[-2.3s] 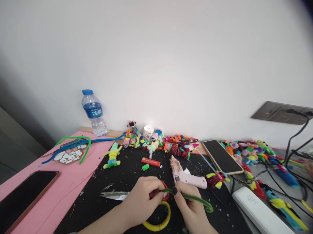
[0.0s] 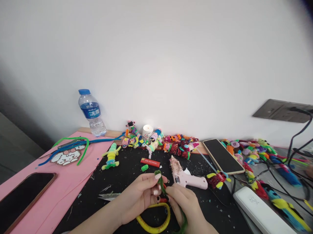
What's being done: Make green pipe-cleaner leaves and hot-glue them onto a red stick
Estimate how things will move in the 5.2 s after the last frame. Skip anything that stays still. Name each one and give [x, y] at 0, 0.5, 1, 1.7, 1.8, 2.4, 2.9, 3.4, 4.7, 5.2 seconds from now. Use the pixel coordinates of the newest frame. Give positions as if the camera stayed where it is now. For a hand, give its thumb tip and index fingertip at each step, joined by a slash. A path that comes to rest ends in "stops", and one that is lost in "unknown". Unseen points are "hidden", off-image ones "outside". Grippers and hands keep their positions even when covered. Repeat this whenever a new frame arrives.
dark green pipe cleaner: [167, 195] [164, 196] [177, 195] [182, 201] [181, 204] [180, 211] [184, 195] [182, 197] [180, 205] [181, 201]
left hand: [160, 177]/[165, 180] [163, 178]/[162, 189] [164, 181]/[157, 194] [168, 220]/[161, 227] [169, 227]/[160, 233] [169, 225]/outside [170, 201]/[170, 210] [169, 200]/[167, 212] [164, 201]/[163, 206] [166, 202]/[160, 214]
right hand: [170, 194]/[163, 199] [167, 197]/[161, 203] [171, 192]/[171, 205] [168, 207]/[168, 216] [167, 214]/[167, 223] [164, 207]/[168, 221] [173, 188]/[175, 204] [172, 188]/[174, 204] [167, 192]/[170, 208] [170, 189]/[176, 206]

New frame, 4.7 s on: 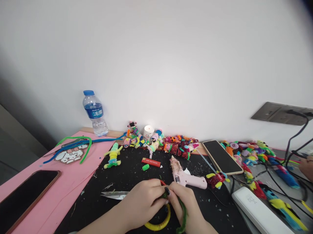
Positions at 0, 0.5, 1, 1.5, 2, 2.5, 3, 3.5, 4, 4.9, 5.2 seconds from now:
dark green pipe cleaner: [180, 202] [181, 199] [179, 205] [181, 196] [167, 186] [167, 185] [166, 185] [166, 187] [166, 177] [166, 180] [164, 179]
left hand: [165, 199]/[164, 204] [167, 199]/[161, 211] [171, 216]/[163, 209] [169, 193]/[159, 198] [166, 193]/[169, 184] [165, 189]/[167, 186] [164, 188]/[167, 184] [164, 186]/[165, 186] [166, 187]/[165, 170] [166, 181]/[166, 182] [164, 178]/[169, 181]
right hand: [168, 190]/[171, 205] [171, 187]/[177, 203] [167, 195]/[168, 208] [171, 187]/[178, 202] [172, 185]/[175, 199] [171, 185]/[177, 199] [172, 187]/[178, 202] [170, 187]/[177, 202] [175, 184]/[178, 198] [173, 189]/[175, 203] [170, 192]/[172, 205]

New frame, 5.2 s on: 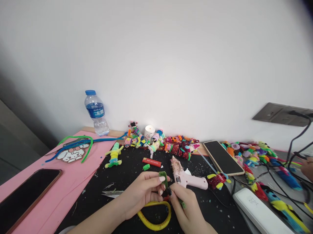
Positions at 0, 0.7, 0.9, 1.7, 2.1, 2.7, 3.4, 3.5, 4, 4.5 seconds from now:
dark green pipe cleaner: [165, 179] [164, 186] [166, 195] [171, 191] [170, 189] [169, 182] [170, 187] [170, 188] [167, 185] [168, 184]
left hand: [165, 178]/[169, 181] [170, 189]/[163, 195] [173, 207]/[165, 210] [173, 207]/[170, 207] [170, 196]/[170, 205] [167, 190]/[165, 191] [162, 191]/[166, 195] [161, 192]/[164, 196] [167, 187]/[165, 183] [167, 186]/[169, 183]
right hand: [171, 192]/[173, 205] [172, 189]/[175, 203] [171, 191]/[177, 207] [175, 186]/[179, 203] [173, 187]/[180, 203] [177, 182]/[178, 195] [172, 190]/[175, 202] [173, 191]/[176, 202] [172, 192]/[174, 204] [174, 188]/[174, 201]

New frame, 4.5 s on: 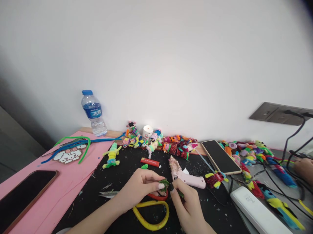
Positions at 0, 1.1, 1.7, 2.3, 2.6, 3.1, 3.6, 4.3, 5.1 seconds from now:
dark green pipe cleaner: [166, 184] [167, 185] [168, 189] [164, 181] [164, 182] [164, 182] [167, 185] [166, 180] [158, 177]
left hand: [165, 186]/[167, 183] [165, 187]/[166, 184] [165, 185]/[159, 190] [163, 182]/[165, 177] [163, 184]/[166, 179] [161, 182]/[162, 185] [161, 187]/[161, 192] [165, 184]/[166, 176] [163, 177]/[162, 181]
right hand: [172, 188]/[172, 200] [170, 190]/[168, 197] [164, 193]/[163, 190] [171, 184]/[166, 184] [171, 185]/[165, 186] [171, 183]/[168, 182] [171, 185]/[167, 184] [176, 182]/[176, 196] [170, 188]/[172, 202]

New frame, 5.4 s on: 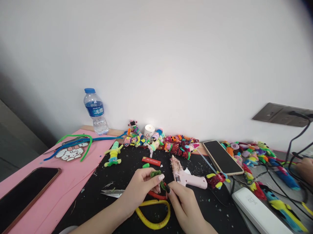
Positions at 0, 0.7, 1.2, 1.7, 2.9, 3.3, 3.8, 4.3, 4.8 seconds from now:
dark green pipe cleaner: [158, 177] [163, 197] [165, 195] [163, 189] [168, 185] [168, 183] [168, 182] [169, 181] [167, 189]
left hand: [164, 175]/[161, 184] [171, 208]/[160, 208] [168, 186]/[164, 200] [171, 189]/[164, 197] [168, 193]/[165, 198] [167, 190]/[160, 200] [165, 191]/[161, 200] [163, 189]/[163, 178] [163, 192]/[161, 198]
right hand: [170, 190]/[172, 204] [171, 195]/[175, 210] [171, 190]/[177, 206] [173, 189]/[178, 204] [173, 187]/[175, 202] [171, 187]/[174, 201] [172, 187]/[174, 202] [174, 186]/[175, 199] [170, 189]/[170, 203]

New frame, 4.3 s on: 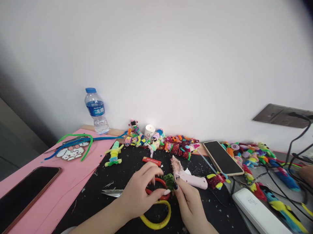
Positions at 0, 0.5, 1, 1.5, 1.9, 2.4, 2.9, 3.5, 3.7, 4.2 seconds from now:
dark green pipe cleaner: [169, 181] [167, 189] [147, 158] [125, 144] [136, 146] [148, 157] [151, 162] stops
scissors with red and yellow handles: [144, 198] [144, 198] [138, 199] [146, 195] [162, 176] [174, 175] [170, 179] [170, 179] [170, 179] [177, 174]
left hand: [164, 189]/[164, 178] [163, 192]/[161, 198] [150, 160]/[152, 169] [129, 145]/[134, 146] [137, 149]/[138, 158] [147, 159]/[146, 170] [151, 165]/[149, 179] [155, 166]/[150, 179] [155, 166]/[151, 178] [154, 166]/[153, 176]
right hand: [175, 186]/[175, 199] [171, 189]/[170, 204] [164, 205]/[154, 195] [168, 216]/[163, 208] [168, 197]/[166, 182] [176, 186]/[179, 174] [172, 191]/[175, 185] [175, 189]/[180, 190] [174, 188]/[180, 191] [177, 186]/[182, 180]

